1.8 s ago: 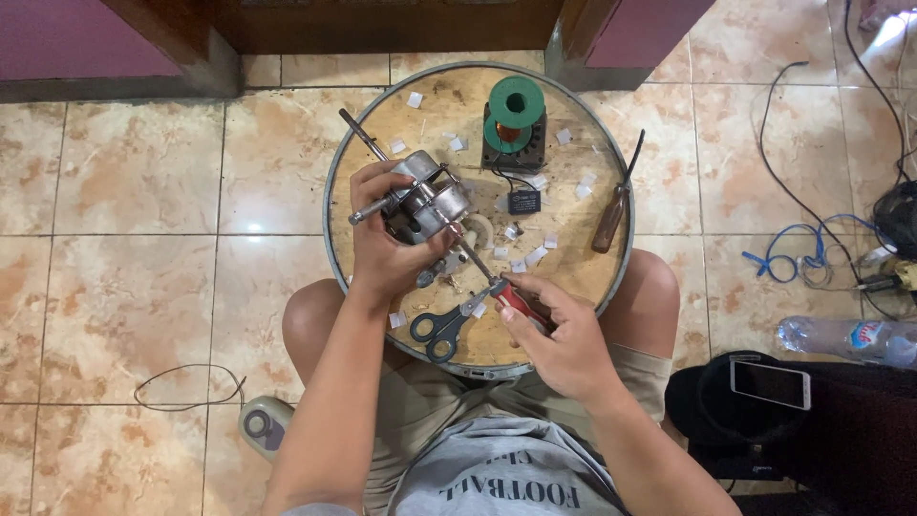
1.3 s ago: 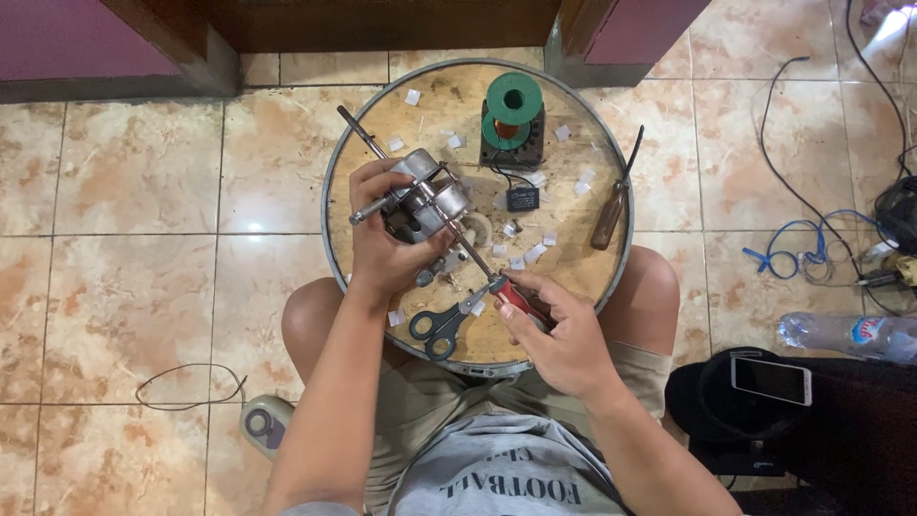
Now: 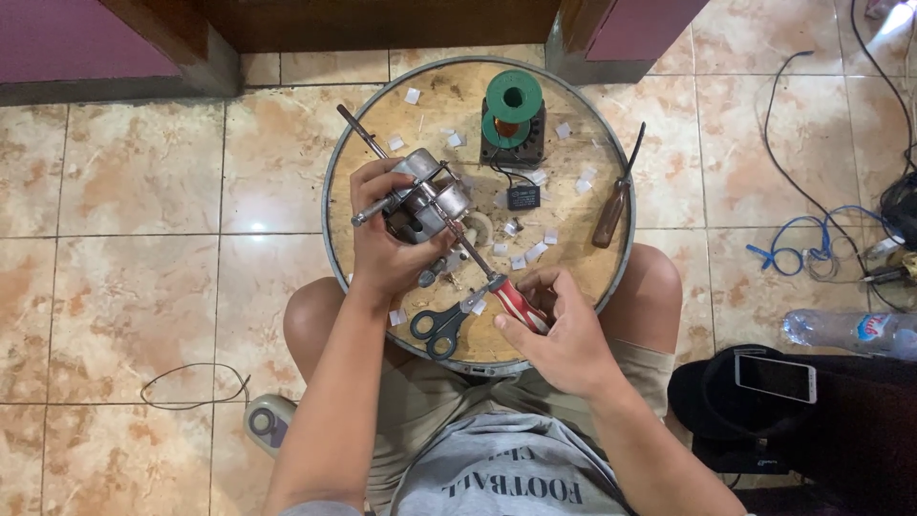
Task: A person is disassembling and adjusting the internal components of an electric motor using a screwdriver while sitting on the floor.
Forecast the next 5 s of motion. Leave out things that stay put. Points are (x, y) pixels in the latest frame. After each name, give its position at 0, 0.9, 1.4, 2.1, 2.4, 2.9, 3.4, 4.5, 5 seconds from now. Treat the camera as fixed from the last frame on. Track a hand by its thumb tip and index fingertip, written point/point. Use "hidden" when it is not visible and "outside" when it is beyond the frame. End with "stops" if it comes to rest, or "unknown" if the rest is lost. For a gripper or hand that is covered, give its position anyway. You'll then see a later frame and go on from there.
red and white striped screwdriver: (499, 284) (497, 283) (496, 284) (504, 271) (504, 265) (510, 263) stops
left hand: (461, 232)/(410, 181) (462, 232)/(411, 181) (462, 230)/(410, 180) (460, 226)/(408, 179) (463, 222)/(411, 176) (365, 201)/(397, 178) (406, 184)/(412, 174) stops
right hand: (502, 322)/(521, 288) (499, 320)/(522, 290) (499, 321)/(519, 292) (501, 308)/(524, 271) (524, 281)/(512, 272) (518, 294)/(532, 262) (520, 291)/(534, 264) (510, 296)/(532, 271) (529, 283)/(527, 272)

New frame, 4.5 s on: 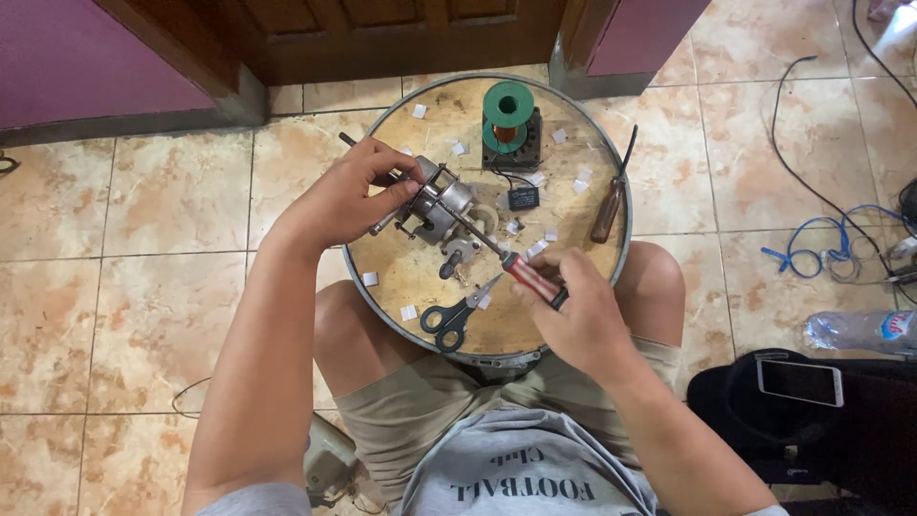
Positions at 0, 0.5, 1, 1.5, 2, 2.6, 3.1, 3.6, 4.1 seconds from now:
red and white striped screwdriver: (512, 261) (514, 261) (513, 260) (516, 259) (511, 264) (511, 263) (532, 252) (481, 223) (478, 235)
left hand: (414, 184)/(419, 180) (417, 185)/(420, 180) (418, 185)/(421, 180) (417, 190)/(422, 183) (414, 187)/(418, 181) (414, 186)/(417, 182) (410, 195)/(412, 168) (400, 189)/(412, 164) (442, 213)/(431, 140)
right hand: (512, 290)/(534, 266) (529, 275)/(529, 267) (517, 296)/(538, 261) (526, 275)/(532, 258) (526, 272)/(516, 273) (515, 287)/(523, 264) (519, 282)/(534, 264) (460, 271)/(489, 233) (465, 252)/(497, 236)

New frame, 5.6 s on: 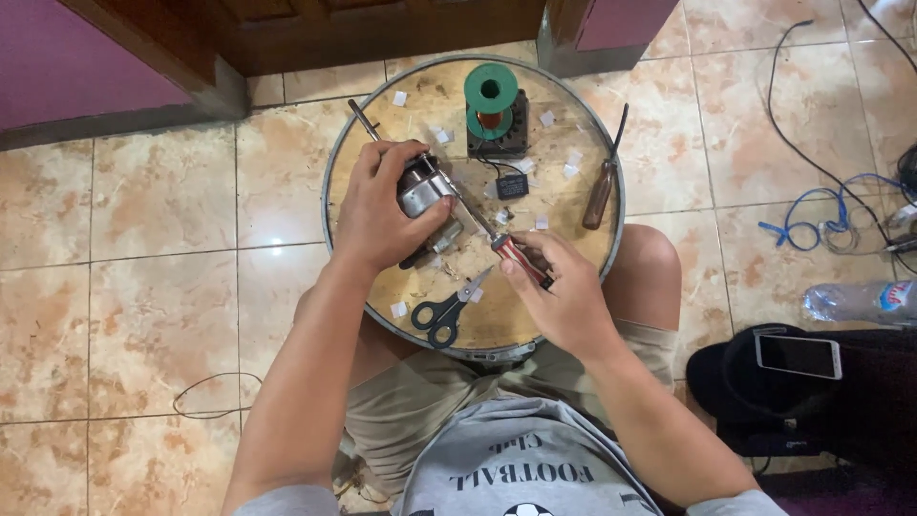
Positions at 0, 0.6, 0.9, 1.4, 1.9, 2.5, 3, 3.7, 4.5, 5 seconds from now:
left hand: (451, 202)/(424, 149) (452, 204)/(427, 151) (450, 201)/(427, 152) (451, 203)/(426, 150) (453, 206)/(423, 153) (466, 209)/(426, 152) stops
right hand: (502, 262)/(509, 237) (503, 269)/(510, 245) (504, 268)/(511, 245) (500, 281)/(517, 243) (508, 278)/(528, 252) (523, 258)/(515, 258) (500, 281)/(525, 250) (500, 285)/(524, 252) (506, 275)/(525, 250) (517, 260)/(506, 269)

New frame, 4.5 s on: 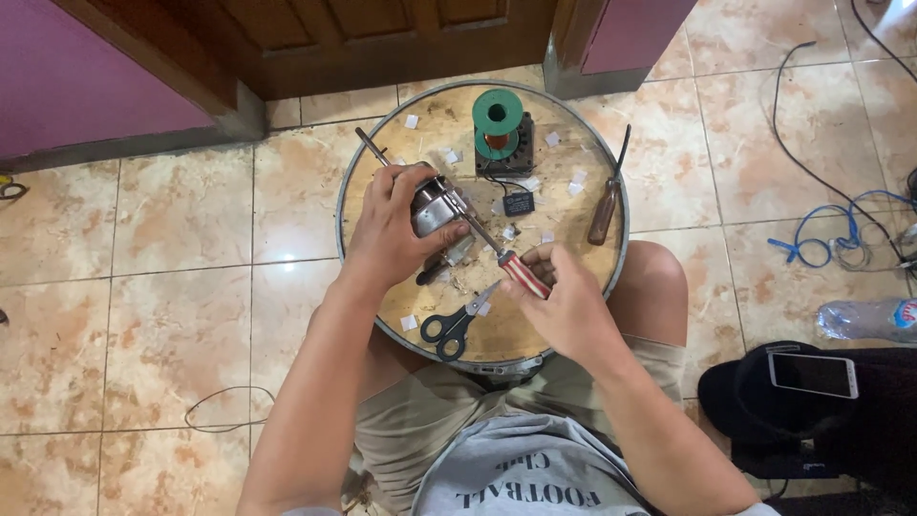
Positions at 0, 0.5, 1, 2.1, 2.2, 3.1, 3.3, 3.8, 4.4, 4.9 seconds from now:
silver electric motor: (433, 209) (432, 210) (430, 210) (419, 205) (420, 204) (416, 191) (409, 182) (426, 202) (418, 203) (416, 203)
red and white striped screwdriver: (507, 259) (503, 261) (504, 260) (536, 251) (525, 246) (523, 261) (516, 263) (517, 263) (514, 261) (501, 270)
left hand: (469, 227)/(431, 172) (467, 225)/(431, 171) (468, 230)/(431, 173) (438, 255)/(380, 150) (436, 254)/(382, 160) (450, 227)/(387, 159) (443, 222)/(370, 160) (457, 244)/(381, 190) (441, 244)/(368, 202) (428, 266)/(367, 205)
right hand: (505, 287)/(525, 263) (516, 273)/(506, 281) (497, 288)/(522, 261) (521, 289)/(542, 262) (510, 278)/(531, 254) (511, 290)/(524, 270) (505, 293)/(516, 272) (505, 292)/(516, 270) (505, 289)/(514, 270) (500, 299)/(506, 276)

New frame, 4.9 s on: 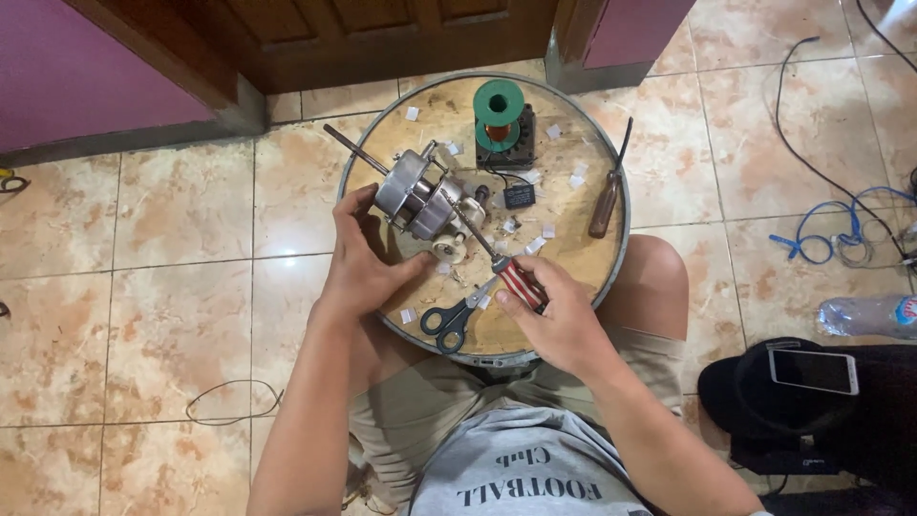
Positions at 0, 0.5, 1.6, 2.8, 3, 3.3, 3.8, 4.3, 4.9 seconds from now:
red and white striped screwdriver: (502, 264) (498, 270) (495, 272) stops
left hand: (428, 259)/(367, 198) (428, 219)/(400, 163) (424, 223)/(405, 191) (421, 221)/(397, 199) stops
right hand: (500, 293)/(507, 270) (504, 297)/(509, 268) (498, 293)/(504, 268) (493, 301)/(514, 276) (505, 285)/(497, 287) (497, 303)/(498, 290) (499, 289)/(494, 290) (490, 296)/(497, 285) (491, 300)/(508, 280)

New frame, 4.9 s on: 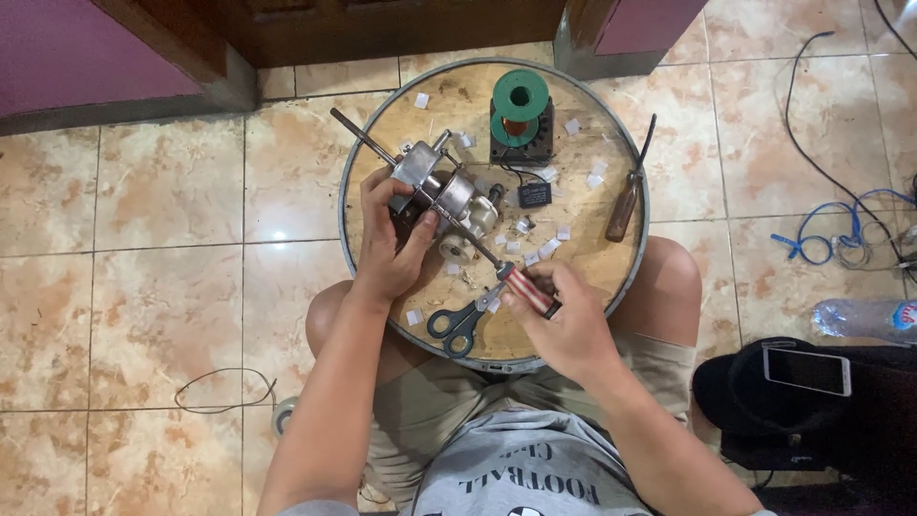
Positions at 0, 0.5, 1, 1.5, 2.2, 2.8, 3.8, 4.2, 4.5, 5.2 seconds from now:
red and white striped screwdriver: (506, 271) (503, 273) (503, 274) (499, 276) (505, 271) (507, 268) (510, 269) (508, 269) (502, 274) (548, 271)
left hand: (434, 213)/(410, 191) (434, 213)/(410, 190) (434, 216)/(410, 192) (432, 214)/(408, 191) (434, 215)/(410, 191) (436, 213)/(412, 191) (440, 214)/(416, 192) (439, 213)/(415, 191) (435, 212)/(410, 189) (427, 226)/(425, 152)
right hand: (505, 296)/(523, 276) (508, 293)/(509, 288) (516, 288)/(507, 287) (522, 283)/(509, 283) (504, 301)/(525, 277) (505, 289)/(512, 268) (509, 289)/(523, 272) (509, 300)/(532, 274) (525, 280)/(512, 286) (568, 282)/(554, 278)

